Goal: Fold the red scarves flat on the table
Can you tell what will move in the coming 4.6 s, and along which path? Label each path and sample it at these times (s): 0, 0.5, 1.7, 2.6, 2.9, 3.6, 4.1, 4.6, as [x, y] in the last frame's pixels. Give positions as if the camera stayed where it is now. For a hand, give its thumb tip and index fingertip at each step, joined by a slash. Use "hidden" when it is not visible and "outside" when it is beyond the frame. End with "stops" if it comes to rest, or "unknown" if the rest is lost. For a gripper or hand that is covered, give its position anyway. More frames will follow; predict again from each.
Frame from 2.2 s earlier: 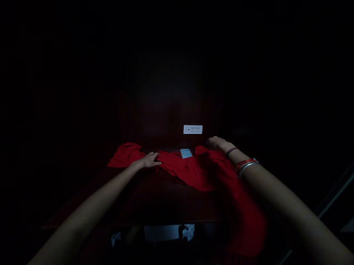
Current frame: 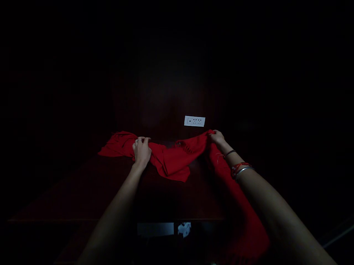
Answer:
left hand: [146, 147]/[150, 140] [151, 153]/[155, 152] [163, 149]/[164, 149] [187, 164]/[185, 157] [188, 162]/[187, 157] [187, 163]/[186, 161] [166, 148]/[170, 149] [176, 155]/[175, 146]
right hand: [210, 137]/[208, 135] [178, 167]/[171, 163] [211, 147]/[213, 139] [211, 148]/[210, 140] [195, 156]/[190, 155] [208, 138]/[208, 145] [196, 148]/[197, 141] [189, 148]/[188, 149]

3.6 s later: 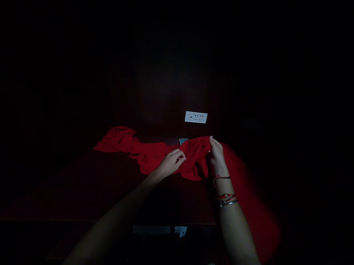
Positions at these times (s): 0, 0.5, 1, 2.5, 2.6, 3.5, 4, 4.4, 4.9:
red fringed scarf: [180, 158] [175, 158] [177, 160] [182, 158] [184, 159] [178, 163] [169, 160] [177, 162] [173, 166]
left hand: [186, 162]/[186, 159] [164, 145]/[168, 146] [175, 152]/[174, 143] [156, 154]/[155, 147] [161, 160]/[162, 152] [182, 156]/[183, 152] [189, 155]/[190, 152] [176, 140]/[176, 140] [178, 147]/[179, 148]
right hand: [210, 136]/[209, 143] [197, 146]/[198, 139] [189, 146]/[188, 146] unknown

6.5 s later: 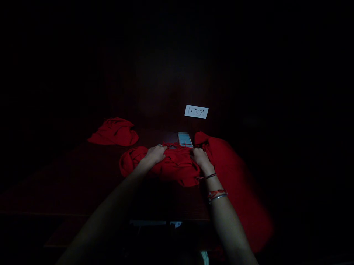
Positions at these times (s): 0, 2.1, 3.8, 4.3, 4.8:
red fringed scarf: [170, 165] [174, 148] [194, 142] [195, 157] [194, 151]
left hand: [166, 155]/[167, 150] [144, 115]/[140, 114] [135, 147]/[138, 136] [152, 155]/[154, 149] [150, 130]/[151, 130]
right hand: [191, 155]/[189, 152] [202, 140]/[201, 141] unknown

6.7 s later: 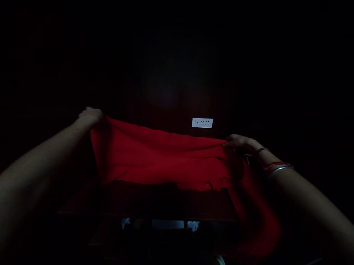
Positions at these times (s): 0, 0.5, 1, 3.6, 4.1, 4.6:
red fringed scarf: [163, 158] [170, 160] [161, 162] [165, 163] [170, 169] [171, 168]
right hand: [221, 146]/[224, 147] [200, 149]/[203, 149] [200, 136]/[196, 136] [259, 158]/[257, 160] [225, 153]/[223, 152] [203, 153]/[202, 152]

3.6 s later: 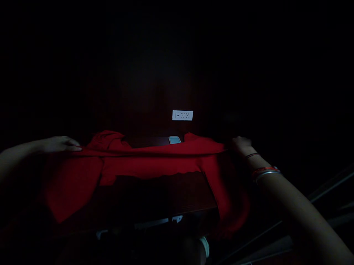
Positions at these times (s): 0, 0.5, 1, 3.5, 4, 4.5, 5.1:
red fringed scarf: [144, 160] [151, 165] [152, 165] [143, 170] [146, 187] [151, 147] [144, 130]
right hand: [235, 145]/[233, 147] [206, 144]/[204, 143] [184, 146]/[184, 145] [241, 158]/[238, 161] [247, 181]/[242, 184] [253, 121]/[250, 121] [239, 117]/[236, 119]

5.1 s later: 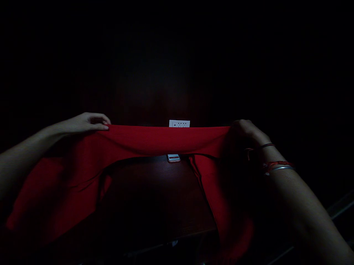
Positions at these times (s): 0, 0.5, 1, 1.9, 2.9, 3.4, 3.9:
red fringed scarf: [138, 141] [140, 155] [144, 174] [116, 181] [128, 180] [129, 180] [130, 176]
left hand: [112, 128]/[110, 125] [96, 132]/[95, 137] [138, 160]/[134, 161] [120, 163]/[122, 162] [107, 199]/[118, 185] [123, 202]/[133, 189] [133, 193]/[139, 191]
right hand: [235, 128]/[232, 130] [247, 137]/[241, 139] [215, 145]/[214, 147] [127, 163]/[127, 161] [160, 182]/[158, 180] [160, 188]/[155, 183] [159, 186]/[159, 188]

